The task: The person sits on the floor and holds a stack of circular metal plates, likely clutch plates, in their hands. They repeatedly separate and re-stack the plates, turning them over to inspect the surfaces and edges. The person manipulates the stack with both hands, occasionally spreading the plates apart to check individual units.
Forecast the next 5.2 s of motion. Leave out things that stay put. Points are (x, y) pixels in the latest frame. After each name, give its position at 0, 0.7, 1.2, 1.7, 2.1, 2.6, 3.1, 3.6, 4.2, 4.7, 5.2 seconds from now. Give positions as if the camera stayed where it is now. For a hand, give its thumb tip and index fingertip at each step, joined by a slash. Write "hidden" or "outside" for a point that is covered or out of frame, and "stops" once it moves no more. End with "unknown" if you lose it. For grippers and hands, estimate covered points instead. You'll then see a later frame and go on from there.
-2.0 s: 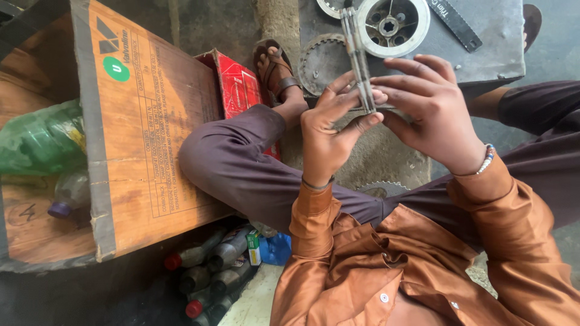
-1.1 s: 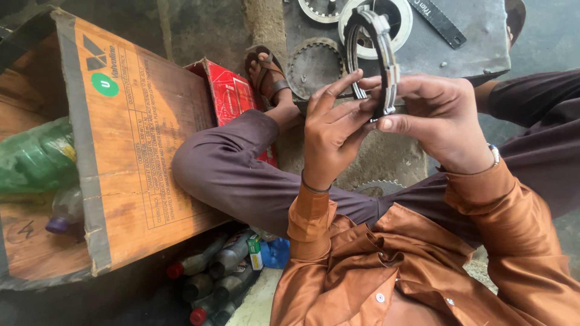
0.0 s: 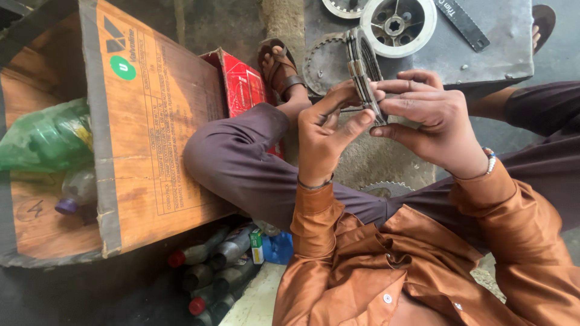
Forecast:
stack of metal clutch plates: (365, 76) (359, 71) (382, 64) (393, 61) (395, 59) (370, 68) (358, 72) (353, 62) (388, 62) (402, 63) (393, 58)
left hand: (371, 117)/(369, 99) (376, 116)/(372, 104) (388, 120)/(383, 97) (392, 119)/(392, 100) (393, 115)/(388, 91) (362, 103)/(364, 81) (373, 112)/(366, 82) (375, 107)/(368, 89) (393, 121)/(389, 96) (401, 125)/(401, 99) (374, 122)/(374, 82)
right hand: (374, 138)/(376, 110) (376, 130)/(370, 101) (409, 102)/(396, 74) (405, 109)/(402, 79) (403, 109)/(399, 82) (380, 126)/(381, 93) (371, 129)/(371, 104) (372, 115)/(371, 88) (405, 101)/(403, 57) (408, 109)/(403, 78) (387, 122)/(389, 90)

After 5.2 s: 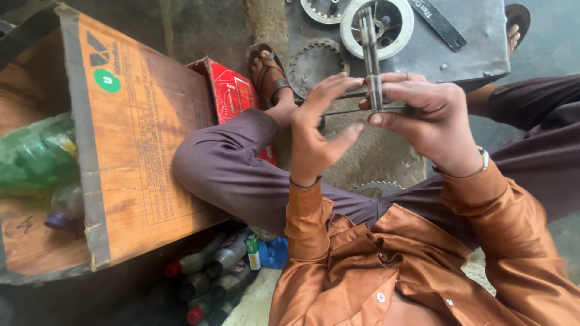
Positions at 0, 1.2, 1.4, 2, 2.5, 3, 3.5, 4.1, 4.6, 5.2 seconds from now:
stack of metal clutch plates: (372, 62) (334, 68) (343, 62) (359, 61) (358, 63) (356, 64) (358, 65) (371, 64) stops
left hand: (358, 124)/(355, 85) (352, 108)/(347, 93) (358, 111)/(347, 91) (362, 115)/(356, 94) (362, 117)/(356, 94) (363, 118)/(354, 93) (367, 120)/(359, 97) (375, 125)/(368, 100) stops
right hand: (370, 124)/(369, 93) (353, 125)/(354, 98) (367, 106)/(370, 82) (372, 118)/(358, 97) (375, 117)/(363, 100) (375, 116)/(361, 95) (384, 97)/(390, 73) (394, 104)/(376, 71) (381, 118)/(374, 73) (381, 118)/(376, 72)

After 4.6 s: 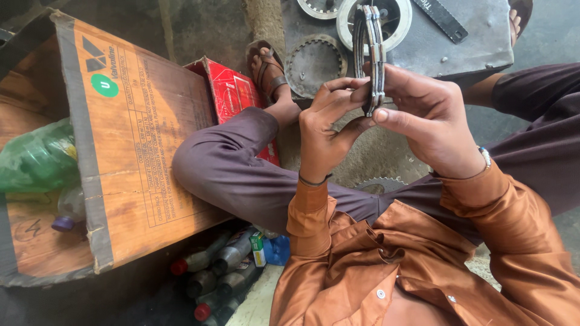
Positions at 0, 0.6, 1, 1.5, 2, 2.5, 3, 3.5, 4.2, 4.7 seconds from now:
stack of metal clutch plates: (370, 60) (371, 60) (372, 62) (370, 55) (342, 74) (342, 74) (343, 74) (359, 90) stops
left hand: (373, 119)/(369, 94) (375, 120)/(371, 95) (380, 122)/(374, 96) (339, 114)/(330, 80) (341, 109)/(338, 97) (341, 112)/(339, 96) (342, 111)/(340, 96) (351, 114)/(347, 83) stops
right hand: (379, 114)/(372, 68) (379, 114)/(374, 66) (391, 105)/(382, 68) (367, 115)/(358, 85) (353, 130)/(348, 103) (354, 131)/(350, 104) (354, 131)/(348, 104) (379, 109)/(359, 86) (394, 100)/(359, 86) (377, 119)/(355, 89)

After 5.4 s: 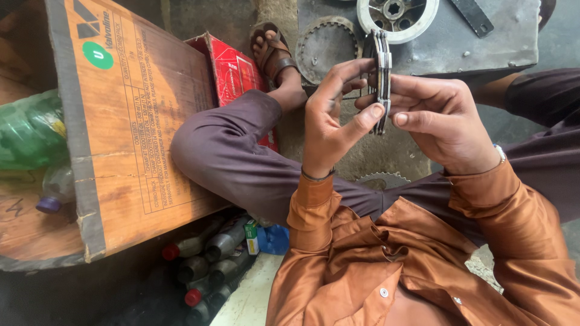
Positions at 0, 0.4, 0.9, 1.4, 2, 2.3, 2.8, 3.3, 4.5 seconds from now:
stack of metal clutch plates: (379, 81) (379, 81) (378, 78) (364, 72) (364, 72) (363, 72) (362, 72) (354, 73) (351, 70)
left hand: (377, 108)/(369, 68) (377, 106)/(368, 68) (384, 114)/(367, 72) (360, 110)/(366, 83) (360, 112)/(363, 88) (362, 112)/(361, 88) (366, 111)/(361, 92) (323, 95)/(346, 85) (339, 109)/(350, 92)
right hand: (397, 118)/(376, 80) (400, 118)/(378, 80) (395, 112)/(378, 81) (377, 130)/(370, 99) (372, 134)/(372, 99) (372, 132)/(372, 100) (371, 132)/(373, 101) (366, 132)/(362, 110) (366, 125)/(363, 107)

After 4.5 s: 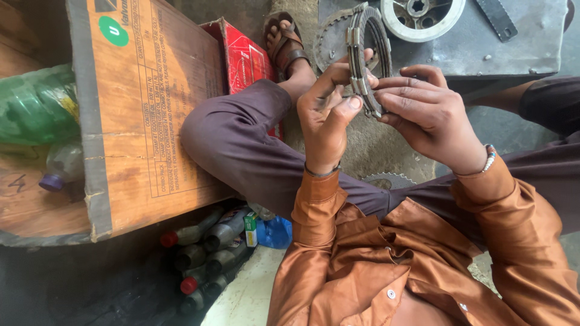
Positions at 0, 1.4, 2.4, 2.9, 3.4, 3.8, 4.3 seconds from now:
stack of metal clutch plates: (370, 61) (369, 59) (418, 40) stops
left hand: (355, 100)/(367, 83) (364, 100)/(364, 75) (415, 107)/(419, 77) stops
right hand: (380, 119)/(378, 100) (384, 113)/(369, 92) (415, 104)/(441, 69) (425, 103)/(446, 72) (429, 98)/(448, 67) (432, 97)/(445, 66) (439, 96)/(443, 68)

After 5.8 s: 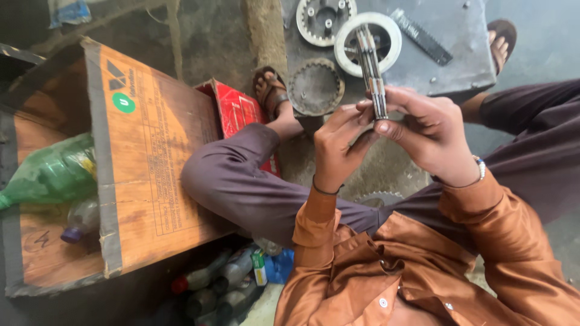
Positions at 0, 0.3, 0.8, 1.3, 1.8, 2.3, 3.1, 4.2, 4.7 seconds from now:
stack of metal clutch plates: (372, 72) (361, 83) (343, 94) (344, 93) (343, 93) (340, 94) (341, 92) (329, 92) (353, 82)
left hand: (378, 128)/(374, 109) (343, 128)/(335, 99) (344, 120)/(339, 100) (349, 124)/(340, 104) (347, 123)/(338, 102) (347, 124)/(336, 103) (346, 127)/(335, 105) (348, 130)/(350, 117) (370, 132)/(363, 110)
right hand: (379, 126)/(378, 91) (370, 133)/(363, 99) (359, 141)/(350, 111) (359, 139)/(352, 110) (356, 141)/(352, 113) (355, 142)/(349, 113) (354, 143)/(348, 115) (348, 145)/(344, 125) (368, 117)/(368, 95)

